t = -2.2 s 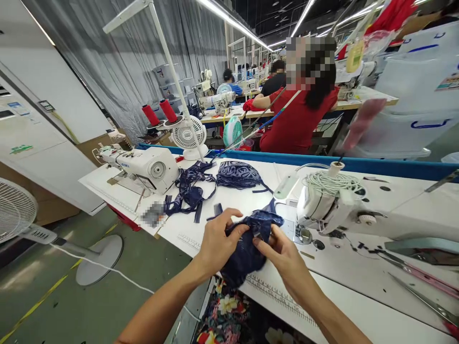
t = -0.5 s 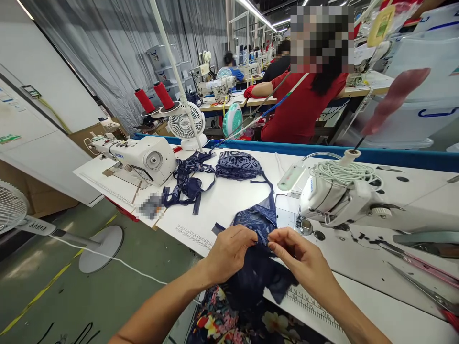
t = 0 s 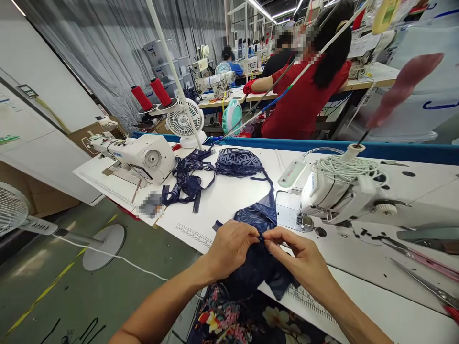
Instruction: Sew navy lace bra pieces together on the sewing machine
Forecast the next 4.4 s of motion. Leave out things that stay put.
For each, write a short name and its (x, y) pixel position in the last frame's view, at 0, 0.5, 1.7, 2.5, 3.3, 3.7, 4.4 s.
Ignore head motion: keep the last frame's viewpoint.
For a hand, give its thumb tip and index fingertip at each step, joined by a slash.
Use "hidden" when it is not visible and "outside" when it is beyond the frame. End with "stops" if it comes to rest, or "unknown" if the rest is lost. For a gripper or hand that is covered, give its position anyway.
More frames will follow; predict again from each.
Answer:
navy lace bra piece: (260, 248) (257, 247) (262, 249) (268, 256) (244, 199) (256, 198) (264, 194)
left hand: (255, 235)/(258, 238) (258, 235)/(258, 238) (264, 236)/(263, 239) (262, 238)/(259, 239) (260, 228)/(264, 235) (269, 238)/(273, 244) (287, 226)/(294, 229)
right hand: (266, 240)/(263, 240) (265, 240)/(262, 241) (272, 248)/(268, 252) (282, 247)/(287, 254) (271, 216)/(262, 220) (303, 234)/(278, 227) (328, 242)/(316, 247)

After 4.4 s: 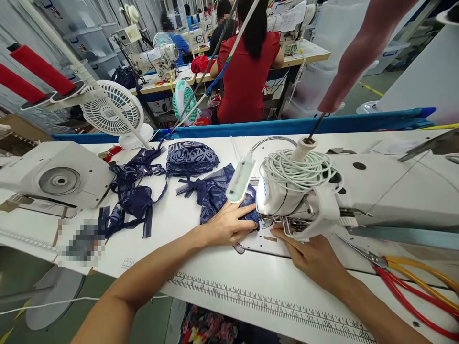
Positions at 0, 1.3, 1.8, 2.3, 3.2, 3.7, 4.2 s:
right hand: (286, 239)/(276, 244) (281, 236)/(265, 228) (280, 233)/(262, 227) (287, 237)/(262, 227) (277, 234)/(262, 227) (277, 235)/(262, 231) (274, 241)/(257, 230)

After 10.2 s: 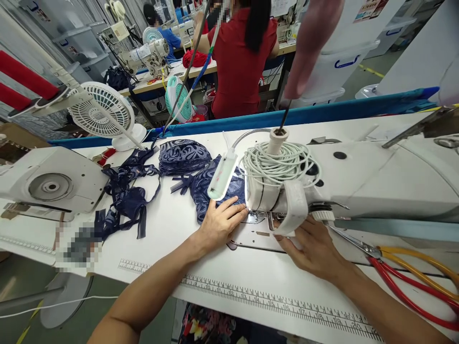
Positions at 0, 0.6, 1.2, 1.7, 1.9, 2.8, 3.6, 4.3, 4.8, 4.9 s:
navy lace bra piece: (214, 189) (214, 187) (200, 200) (195, 233) (204, 261) (256, 321) (257, 321) (201, 300) (205, 297) (206, 298)
left hand: (237, 219)/(246, 217) (235, 220)/(247, 217) (225, 222)/(225, 223) (220, 242)/(224, 253) (212, 244)/(214, 257) (251, 293)/(250, 282) (259, 287)/(249, 273) (195, 266)/(198, 264) (204, 267)/(208, 276) (206, 267)/(212, 273)
right hand: (280, 231)/(278, 231) (290, 223)/(281, 227) (274, 225)/(279, 236) (221, 260)/(229, 252) unknown

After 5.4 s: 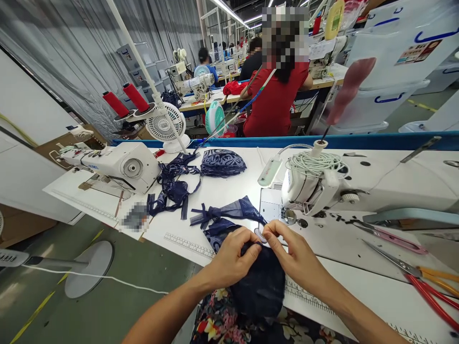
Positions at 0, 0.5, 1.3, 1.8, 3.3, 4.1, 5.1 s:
navy lace bra piece: (252, 262) (251, 258) (252, 260) (233, 255) (258, 251) (259, 252) (263, 248)
left hand: (258, 244)/(258, 250) (249, 236)/(252, 241) (243, 236)/(247, 239) (212, 231)/(216, 232) (276, 242)/(280, 229) (279, 235)/(287, 226) (279, 229)/(286, 223)
right hand: (265, 229)/(268, 241) (269, 252)/(269, 257) (264, 243)/(266, 249) (230, 239)/(230, 246) unknown

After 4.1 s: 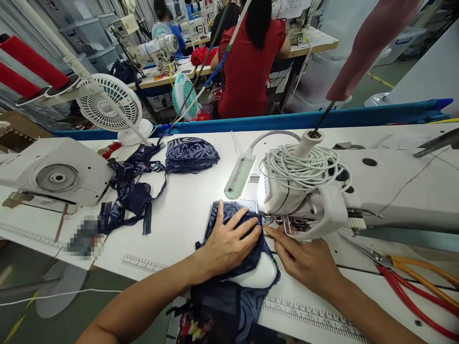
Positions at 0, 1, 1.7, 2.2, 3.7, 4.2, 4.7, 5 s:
navy lace bra piece: (233, 268) (238, 260) (230, 243) (232, 247) (233, 232) (233, 233) (229, 228) (235, 236)
left hand: (255, 243)/(263, 230) (255, 235)/(262, 225) (239, 225)/(249, 227) (249, 232)/(259, 235) (251, 227)/(259, 227) (239, 224)/(246, 228) (244, 210)/(241, 216) (240, 223)/(243, 218)
right hand: (280, 237)/(266, 233) (279, 239)/(267, 231) (298, 255)/(264, 249) (296, 258)/(268, 256) (295, 253)/(263, 240) (259, 247)/(270, 254) (267, 243)/(257, 237) outside/(262, 326)

